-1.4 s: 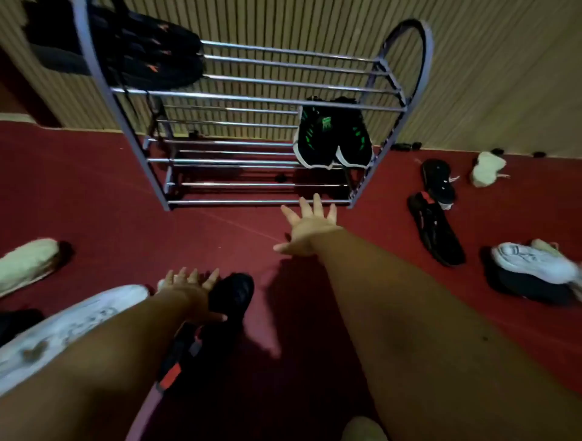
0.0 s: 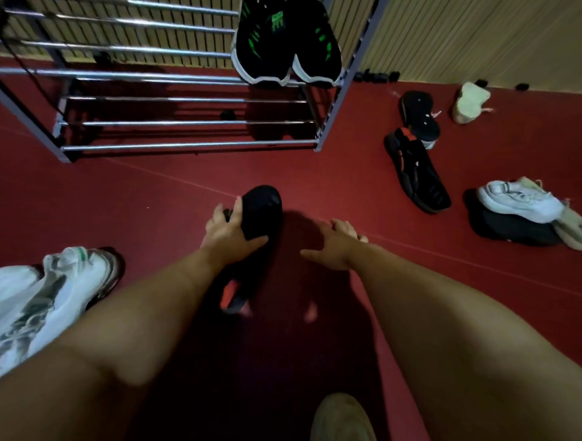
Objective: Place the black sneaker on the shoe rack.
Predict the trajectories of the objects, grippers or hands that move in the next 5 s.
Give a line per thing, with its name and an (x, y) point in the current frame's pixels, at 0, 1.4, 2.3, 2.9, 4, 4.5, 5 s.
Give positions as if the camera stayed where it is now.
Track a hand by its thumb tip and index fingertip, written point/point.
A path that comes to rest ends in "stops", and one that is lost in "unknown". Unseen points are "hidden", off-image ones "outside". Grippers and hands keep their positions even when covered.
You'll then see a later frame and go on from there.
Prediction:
black sneaker with red heel tab: (247, 247) (238, 229) (238, 229) (246, 246) (296, 212) (305, 244) (295, 235)
black sneaker with red heel tab: (417, 170) (412, 155) (366, 219) (308, 244) (316, 275) (377, 245) (362, 236)
left hand: (265, 237)/(238, 196) (365, 238)/(345, 194) (231, 221)/(224, 183) (259, 281)/(232, 223) (273, 232)/(298, 171) (352, 299)/(309, 247) (304, 286)/(289, 230)
right hand: (301, 251)/(316, 216) (397, 177)/(426, 158) (346, 226)/(382, 210) (288, 265)/(322, 234) (318, 244)/(313, 185) (357, 291)/(390, 253) (343, 277)/(378, 243)

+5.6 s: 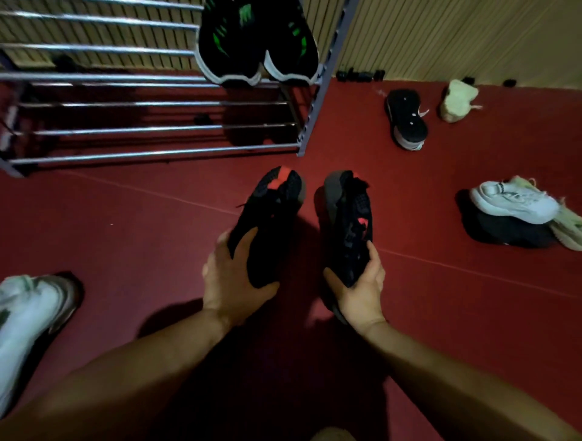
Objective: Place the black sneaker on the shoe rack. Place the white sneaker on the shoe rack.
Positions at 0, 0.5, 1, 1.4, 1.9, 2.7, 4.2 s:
black sneaker with red heel tab: (266, 223) (161, 147) (20, 35) (42, 34) (22, 28) hidden hidden
black sneaker with red heel tab: (348, 235) (274, 141) (131, 26) (137, 35) (112, 27) (139, 73) (139, 73)
left hand: (281, 278)/(253, 223) (204, 224)/(147, 160) (99, 107)/(11, 45) (91, 45)/(23, 9) (58, 107)/(21, 27) outside (406, 179)/(384, 148)
right hand: (324, 271)/(367, 239) (248, 216)/(307, 163) (123, 100)/(188, 30) (104, 39)/(166, 11) (98, 100)/(141, 25) (45, 341)/outside (456, 228)/(456, 189)

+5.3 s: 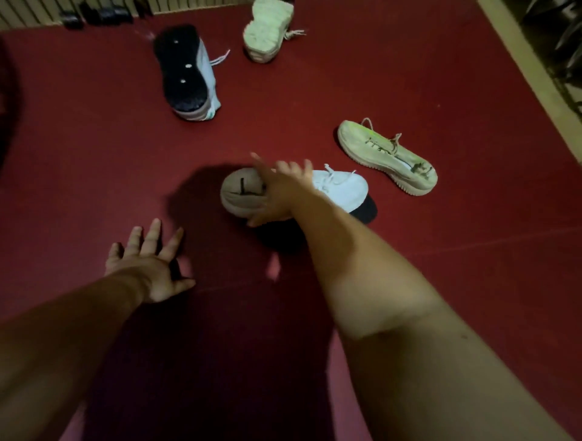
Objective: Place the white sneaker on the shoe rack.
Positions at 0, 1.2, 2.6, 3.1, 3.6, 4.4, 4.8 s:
white sneaker with dashed pattern: (187, 73) (187, 73) (187, 73) (187, 73) (218, 33) (219, 70) (236, 111)
plain white sneaker with black heel mark: (296, 192) (7, 332) hidden hidden hidden hidden hidden
left hand: (198, 278)/(181, 226) outside (204, 170)/(173, 131) (171, 110)/(156, 88) (174, 113)/(159, 103) (174, 110)/(156, 91) (174, 122)/(154, 97)
right hand: (250, 222)/(254, 156) outside/(75, 215) (257, 150)/(280, 128) (236, 57)/(256, 48) (223, 62)/(230, 30) (213, 92)/(234, 56) (226, 136)/(255, 100)

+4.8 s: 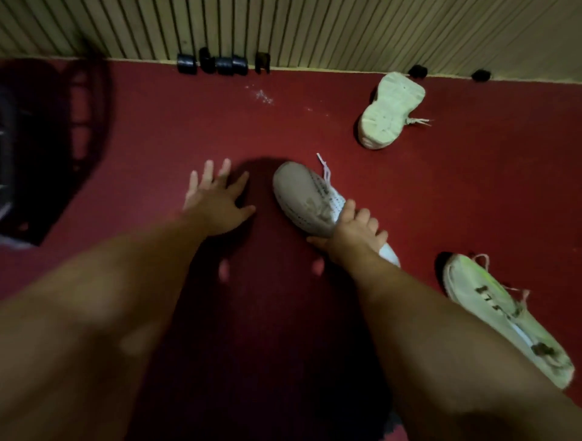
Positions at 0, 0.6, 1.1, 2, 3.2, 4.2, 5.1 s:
white sneaker with dashed pattern: (327, 211) (162, 292) outside outside outside outside outside
left hand: (254, 205)/(242, 169) (12, 430)/outside outside outside outside outside outside
right hand: (307, 236)/(353, 198) (147, 313)/(219, 236) outside outside outside outside outside

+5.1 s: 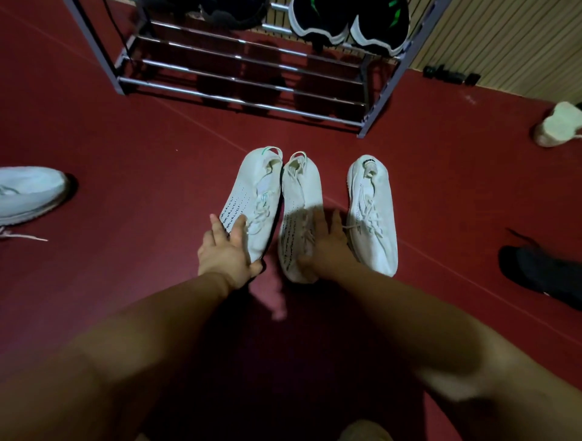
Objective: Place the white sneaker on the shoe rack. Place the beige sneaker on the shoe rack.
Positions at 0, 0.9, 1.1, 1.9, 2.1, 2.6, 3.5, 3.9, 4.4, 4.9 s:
white sneaker with dashed pattern: (252, 207) (261, 128) (272, 88) (301, 86) (313, 85) stops
white sneaker with dashed pattern: (301, 216) (350, 138) (361, 116) (349, 96) (350, 94) (358, 96) stops
plain white sneaker with black heel mark: (372, 216) (372, 216) (372, 216) (372, 216) (372, 216) (375, 213) (300, 224) (324, 244) stops
left hand: (263, 260)/(241, 211) (273, 165)/(247, 149) (294, 124)/(252, 107) (316, 123)/(299, 106) (326, 119)/(309, 98) (312, 162)/(292, 116) (259, 164)/(240, 135) (335, 169)/(317, 140) (501, 232)/(490, 192) outside
right hand: (297, 239)/(317, 203) (320, 186)/(340, 159) (337, 165)/(348, 138) (327, 127)/(342, 119) (325, 129)/(341, 113) (360, 168)/(401, 163) (304, 227)/(298, 184) (363, 226)/(383, 198) (539, 275)/outside outside

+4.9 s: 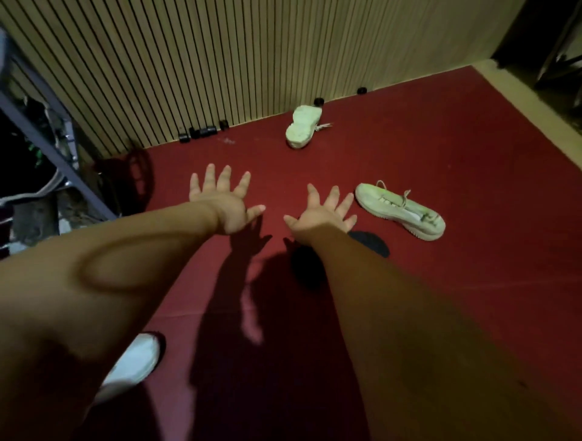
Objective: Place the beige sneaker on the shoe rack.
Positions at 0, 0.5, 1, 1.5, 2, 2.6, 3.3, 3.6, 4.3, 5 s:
beige chunky-soled sneaker: (303, 126) (303, 126) (303, 126) (303, 122) (297, 140) (280, 148) (204, 207) (108, 250) outside outside
left hand: (263, 205)/(247, 171) (251, 147)/(232, 120) (268, 182)/(249, 167) (271, 184)/(248, 162) (270, 184)/(249, 161) (238, 198)/(223, 161) (99, 299)/(97, 225) outside outside outside
right hand: (287, 213)/(313, 181) (301, 141)/(321, 112) (293, 147)/(305, 129) (283, 138)/(293, 125) (285, 160)/(289, 144) (267, 175)/(277, 148) (195, 249)/(206, 200) (115, 295)/(109, 234) outside (12, 433)/(13, 355)

